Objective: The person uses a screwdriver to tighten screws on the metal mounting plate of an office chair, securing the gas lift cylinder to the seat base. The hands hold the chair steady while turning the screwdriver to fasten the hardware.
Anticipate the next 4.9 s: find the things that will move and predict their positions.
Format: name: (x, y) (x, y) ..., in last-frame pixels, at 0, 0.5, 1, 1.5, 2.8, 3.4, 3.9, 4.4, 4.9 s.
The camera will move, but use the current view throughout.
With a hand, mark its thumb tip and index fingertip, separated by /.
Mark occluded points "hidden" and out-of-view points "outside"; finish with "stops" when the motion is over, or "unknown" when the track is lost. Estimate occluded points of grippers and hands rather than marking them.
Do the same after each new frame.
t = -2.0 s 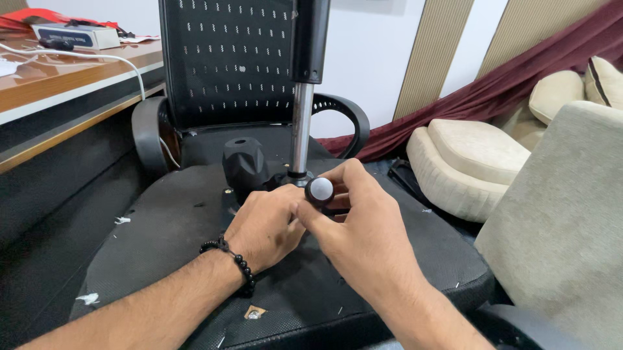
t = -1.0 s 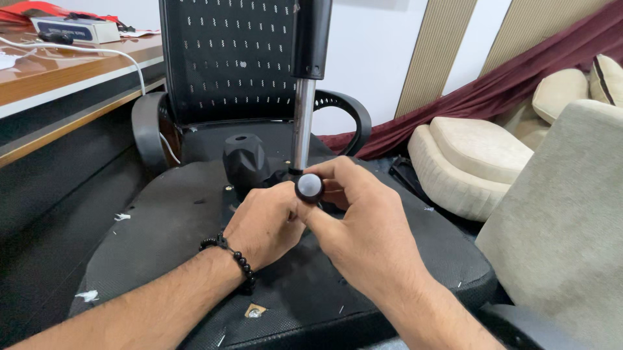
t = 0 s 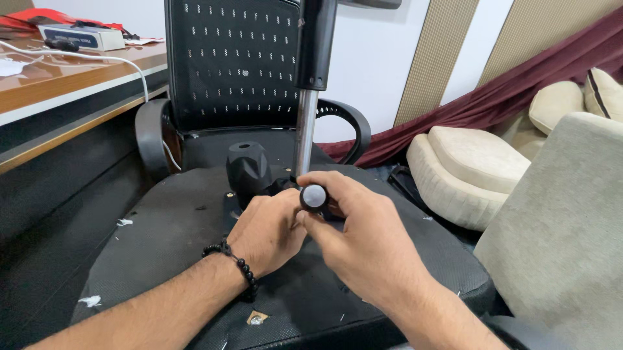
red and black screwdriver: (313, 198) (315, 198) (308, 196) (311, 196) (319, 198) (310, 194) (307, 197) (292, 202) (304, 193)
left hand: (309, 217)/(314, 207) (307, 216)/(315, 207) (305, 217)/(309, 210) (301, 217)/(304, 210) (307, 220)/(310, 211) (300, 220)/(304, 209) (299, 216)/(300, 212) (304, 220)/(306, 206) (303, 216)/(301, 213)
right hand: (301, 210)/(306, 180) (302, 213)/(304, 175) (295, 206)/(308, 182) (297, 208)/(309, 181) (297, 206)/(323, 195) (297, 205)/(308, 184) (291, 199)/(309, 190) (286, 213)/(303, 194) (286, 200)/(315, 185)

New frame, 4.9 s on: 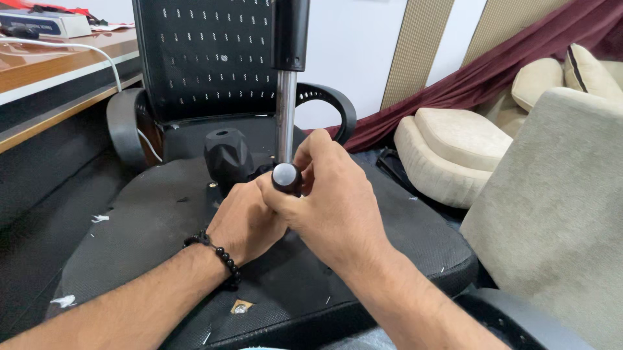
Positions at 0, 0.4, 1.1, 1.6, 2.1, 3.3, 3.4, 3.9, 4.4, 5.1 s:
red and black screwdriver: (286, 179) (282, 186) (297, 182) (300, 178) (308, 176) stops
left hand: (287, 203)/(286, 200) (288, 208)/(288, 202) (284, 205)/(283, 197) (293, 201)/(285, 203) (295, 201)/(289, 204) (307, 207)/(299, 199) (308, 202)/(304, 198) (307, 208)/(302, 194) (309, 204)/(308, 196) (306, 205)/(309, 189)
right hand: (266, 187)/(296, 171) (267, 197)/(264, 168) (271, 193)/(304, 178) (262, 176)/(279, 176) (274, 183)/(311, 177) (274, 174)/(298, 180) (268, 159)/(293, 175) (264, 168)/(286, 193) (305, 183)/(287, 176) (287, 194)/(291, 165)

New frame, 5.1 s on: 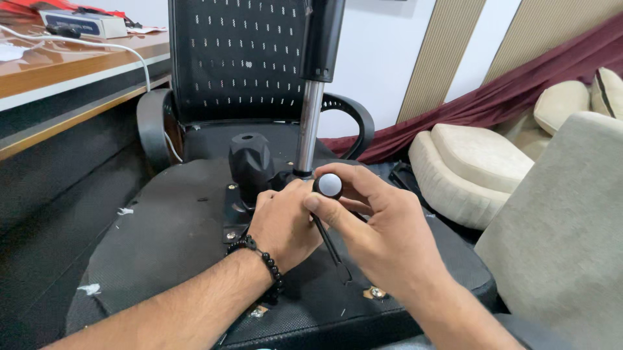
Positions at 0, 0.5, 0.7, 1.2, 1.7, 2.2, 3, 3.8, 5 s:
left hand: (324, 212)/(327, 197) (324, 211)/(329, 200) (323, 216)/(319, 213) (323, 213)/(325, 206) (324, 216)/(324, 194) (324, 214)/(322, 200) (323, 226)/(331, 209) (319, 212)/(332, 198) (326, 207)/(323, 201)
right hand: (311, 200)/(314, 172) (309, 198)/(319, 170) (306, 194)/(336, 188) (306, 191)/(332, 183) (310, 204)/(317, 178) (314, 219)/(331, 166) (306, 209)/(322, 165) (316, 199)/(319, 171) (311, 203)/(326, 169)

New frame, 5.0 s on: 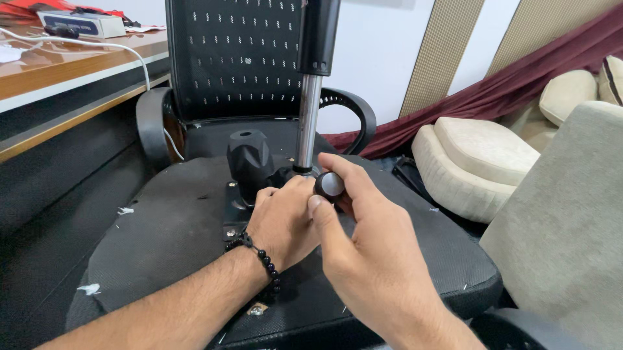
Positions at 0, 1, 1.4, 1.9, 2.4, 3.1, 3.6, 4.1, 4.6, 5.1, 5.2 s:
red and black screwdriver: (329, 187) (315, 186) (320, 187) (328, 187) (327, 188) (325, 186) (321, 185) (331, 152) (303, 196) (297, 213) (315, 201)
left hand: (325, 207)/(323, 200) (325, 212)/(317, 209) (321, 220)/(318, 219) (325, 216)/(316, 208) (323, 215)/(320, 199) (327, 212)/(323, 198) (327, 215)/(325, 198) (317, 226)/(294, 185) (265, 227)/(261, 199) (274, 224)/(270, 213) (282, 221)/(278, 211)
right hand: (310, 203)/(325, 168) (290, 177)/(326, 181) (296, 199)/(292, 186) (284, 182)/(328, 186) (302, 199)/(313, 177) (303, 197)/(329, 197) (307, 200)/(329, 184) (314, 160)/(332, 161) (277, 199)/(291, 178) (267, 218)/(297, 216) (285, 203)/(321, 225)

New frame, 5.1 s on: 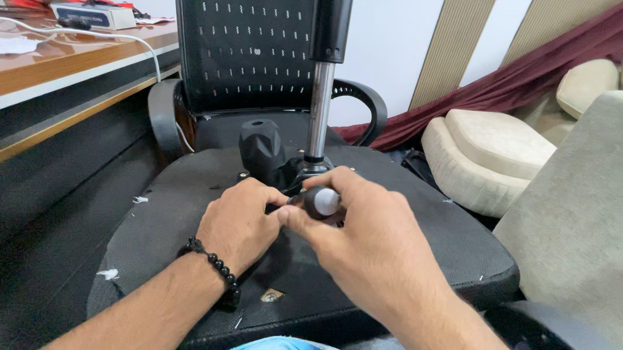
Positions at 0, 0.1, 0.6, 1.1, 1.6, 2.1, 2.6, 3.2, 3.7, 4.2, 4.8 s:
red and black screwdriver: (311, 202) (330, 190) (331, 185) (332, 191) (318, 182) (317, 189) (322, 204) (329, 200) (318, 195) (333, 199) (329, 197)
left hand: (288, 214)/(284, 202) (296, 211)/(292, 200) (305, 204)/(306, 204) (315, 205)/(319, 192) (305, 202)/(301, 205) (302, 207)/(304, 204) (304, 206)/(305, 188) (299, 211)/(305, 209) (306, 204)/(303, 208) (307, 208)/(309, 203) (301, 209)/(312, 210)
right hand: (283, 206)/(313, 205) (301, 191)/(337, 214) (322, 186)/(335, 169) (327, 176)/(334, 172) (305, 181)/(319, 159) (315, 204)/(326, 181) (304, 209)/(325, 199) (323, 205)/(339, 196) (311, 204)/(323, 181) (327, 204)/(343, 198) (316, 207)/(331, 180)

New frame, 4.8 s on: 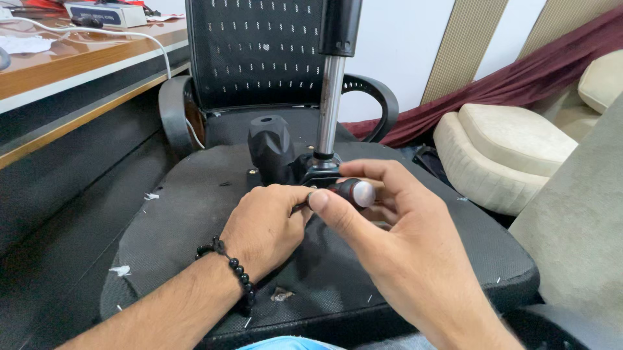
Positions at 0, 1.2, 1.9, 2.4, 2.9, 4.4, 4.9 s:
red and black screwdriver: (339, 194) (338, 192) (344, 187) (348, 189) (346, 192) (351, 181) (351, 186)
left hand: (310, 207)/(321, 208) (318, 209)/(318, 209) (318, 204)/(321, 201) (316, 204)/(321, 193) (315, 208)/(318, 207) (317, 202)/(317, 199) (315, 208)/(315, 203)
right hand: (325, 205)/(341, 178) (349, 186)/(358, 179) (352, 198)/(369, 165) (353, 194)/(367, 170) (359, 178)/(369, 163) (382, 185)/(380, 146) (371, 188)/(373, 153)

